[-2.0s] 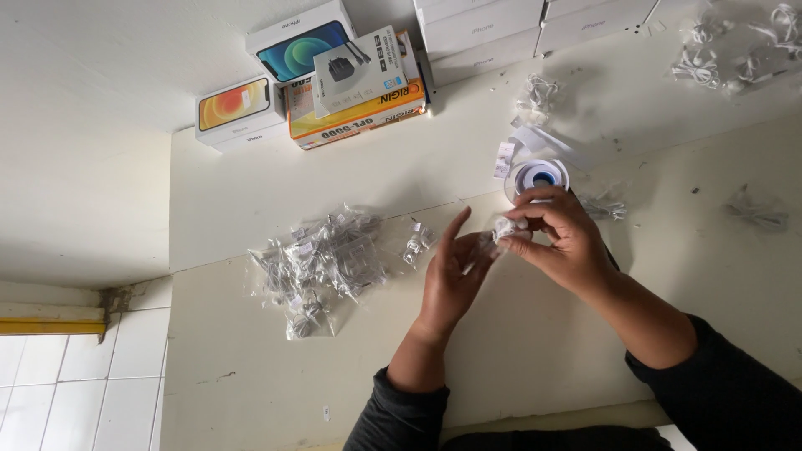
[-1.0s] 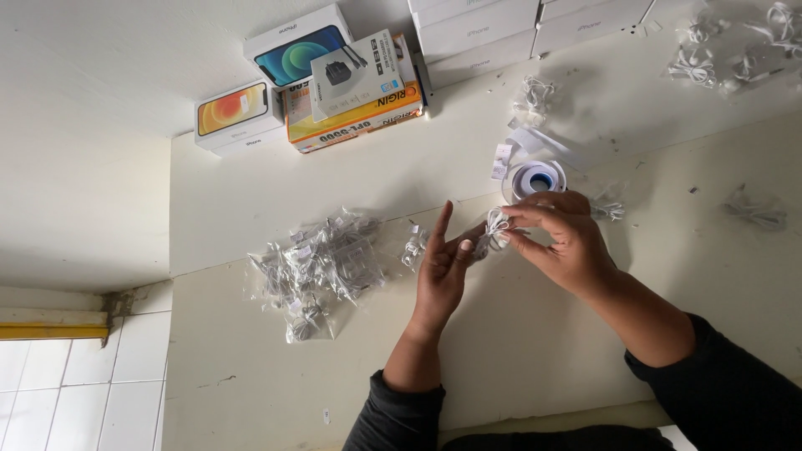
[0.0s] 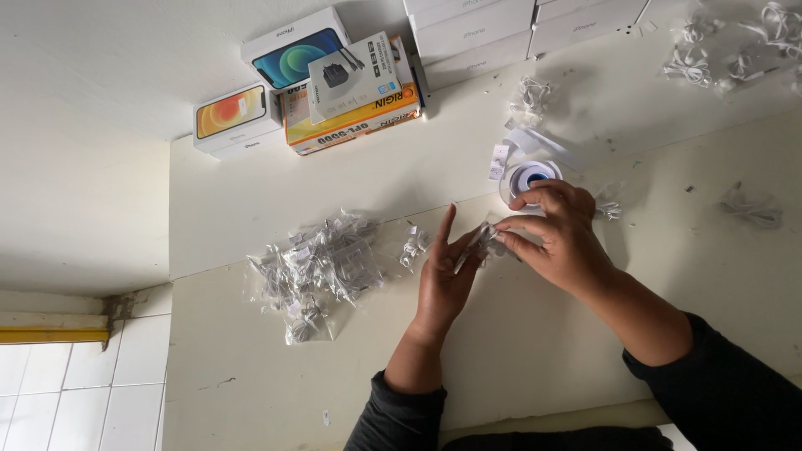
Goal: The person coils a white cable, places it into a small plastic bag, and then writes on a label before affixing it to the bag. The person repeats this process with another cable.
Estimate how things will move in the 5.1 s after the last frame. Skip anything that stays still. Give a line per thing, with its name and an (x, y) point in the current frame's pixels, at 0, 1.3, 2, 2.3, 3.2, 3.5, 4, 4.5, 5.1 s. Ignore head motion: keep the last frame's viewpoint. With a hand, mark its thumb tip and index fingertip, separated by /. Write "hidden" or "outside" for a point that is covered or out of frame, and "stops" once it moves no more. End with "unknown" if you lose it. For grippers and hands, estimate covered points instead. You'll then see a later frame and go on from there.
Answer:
coiled white cable: (490, 239) (477, 249) (469, 248) (476, 249) (477, 247) (481, 245) (483, 251) (473, 247) (473, 248)
left hand: (482, 256)/(449, 207) (489, 257)/(444, 205) (472, 249)/(431, 203) (480, 255)/(440, 204) (490, 255)/(451, 206) (484, 251)/(445, 206) (486, 253)/(453, 207) (477, 249)/(442, 205) (473, 245)/(441, 208)
right hand: (503, 232)/(500, 226) (496, 253)/(507, 241) (509, 231)/(512, 225) (502, 241)/(501, 233) (491, 259)/(498, 241) (497, 243)/(500, 236) (495, 253)/(504, 249) (498, 253)/(507, 235) (496, 243)/(504, 233)

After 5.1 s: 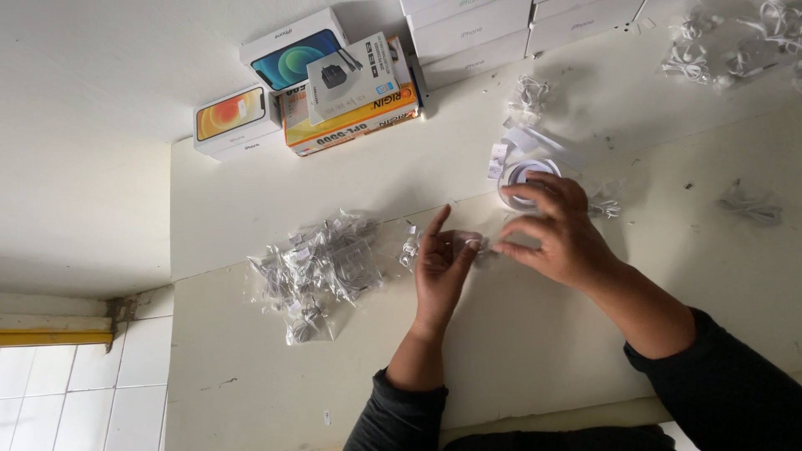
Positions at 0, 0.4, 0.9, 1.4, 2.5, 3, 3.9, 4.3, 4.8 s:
coiled white cable: (475, 247) (482, 247) (497, 249) (498, 245) (497, 231) (489, 238) (498, 254) hidden hidden
small clear plastic bag: (477, 249) (484, 244) (497, 248) (496, 245) (496, 231) (488, 238) (498, 256) hidden hidden
black pen: hidden (561, 218) (561, 218) (561, 218) (561, 218) (561, 218) (561, 218) (541, 214) (516, 228)
left hand: (475, 244)/(442, 207) (473, 240)/(464, 227) (470, 242)/(473, 230) (462, 242)/(470, 230) (492, 246)/(445, 206) (486, 245)/(474, 226) (489, 251)/(487, 227) (504, 266)/(506, 248) (486, 249)/(489, 232)
right hand: (498, 242)/(506, 232) (499, 237)/(501, 228) (512, 234)/(511, 218) (521, 235)/(512, 236) (514, 218)/(522, 216) (496, 228)/(500, 208) (565, 197)/(568, 192) (572, 238)/(590, 248) (544, 194)/(527, 188)

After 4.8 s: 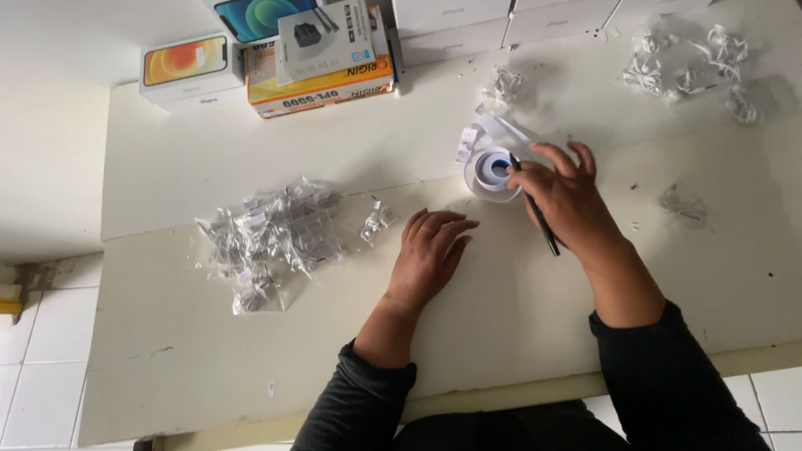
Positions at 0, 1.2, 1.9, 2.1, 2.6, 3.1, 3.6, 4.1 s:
black pen: (536, 209) (584, 216) (566, 214) stops
left hand: (469, 237)/(474, 221) (508, 248)/(501, 231) (517, 252)/(493, 213) (525, 259)/(493, 214) stops
right hand: (529, 189)/(514, 181) (546, 186)/(522, 199) (522, 213)/(530, 234) stops

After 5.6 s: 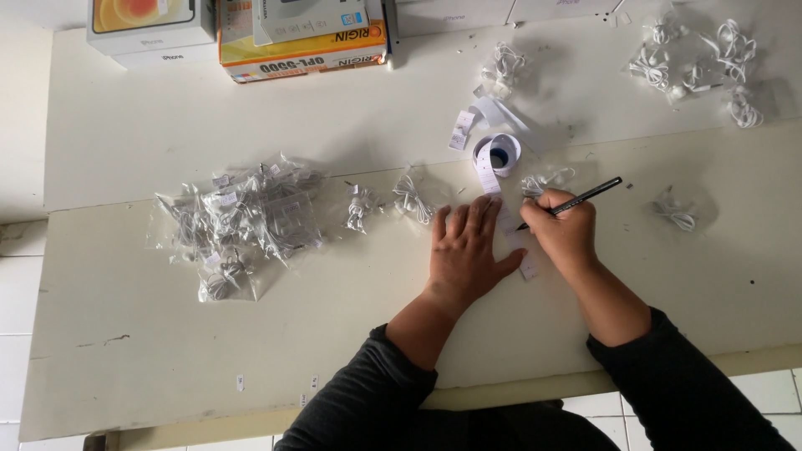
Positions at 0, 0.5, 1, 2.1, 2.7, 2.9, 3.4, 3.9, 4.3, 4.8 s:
coiled white cable: (411, 198) (411, 198) (411, 198) (411, 198) (411, 198) (411, 198) (422, 206) (432, 194) (445, 189) (445, 198)
small clear plastic bag: (412, 197) (412, 197) (412, 197) (412, 197) (412, 197) (412, 197) (425, 206) (432, 192) (445, 189) (445, 197)
black pen: (570, 203) (533, 203) (561, 282) stops
small white label: (510, 229) (499, 226) (488, 222) hidden hidden (478, 243) (486, 145) (479, 146) (492, 145) (459, 196)
left hand: (522, 251)/(495, 200) (498, 235)/(500, 197) (487, 229)/(444, 177) (507, 238)/(471, 194) (472, 238)/(442, 205) (476, 250)/(451, 216) (424, 217)/(407, 170) (437, 213)/(399, 170) (432, 210)/(421, 188) (425, 199)/(425, 187)
right hand: (526, 204)/(532, 222) (534, 222)/(549, 215) (497, 225)/(493, 216) (531, 194)/(535, 186) (490, 251)/(491, 221) (484, 248)/(485, 237) (475, 193)/(493, 153) (466, 204)/(487, 151) (478, 201)/(500, 151) (463, 199)/(470, 193)

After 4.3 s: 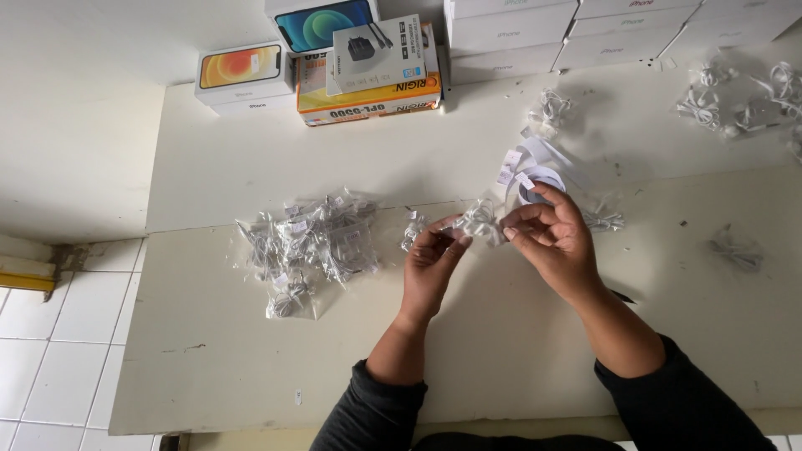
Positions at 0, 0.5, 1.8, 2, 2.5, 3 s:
coiled white cable: (480, 222) (480, 229) (475, 243) (427, 240) hidden hidden
small clear plastic bag: (480, 222) (480, 228) (473, 244) (427, 240) hidden hidden
small white label: (525, 182) (493, 228) hidden hidden hidden hidden
left hand: (467, 240)/(457, 219) (461, 230)/(461, 219) (460, 255)/(444, 218) (423, 251)/(408, 219) (337, 238)/(328, 215) (395, 243)/(395, 219)
right hand: (512, 233)/(533, 187) (497, 231)/(504, 226) (493, 235)/(491, 218) (449, 233)/(446, 226) (345, 241)/(345, 207) (410, 255)/(398, 228)

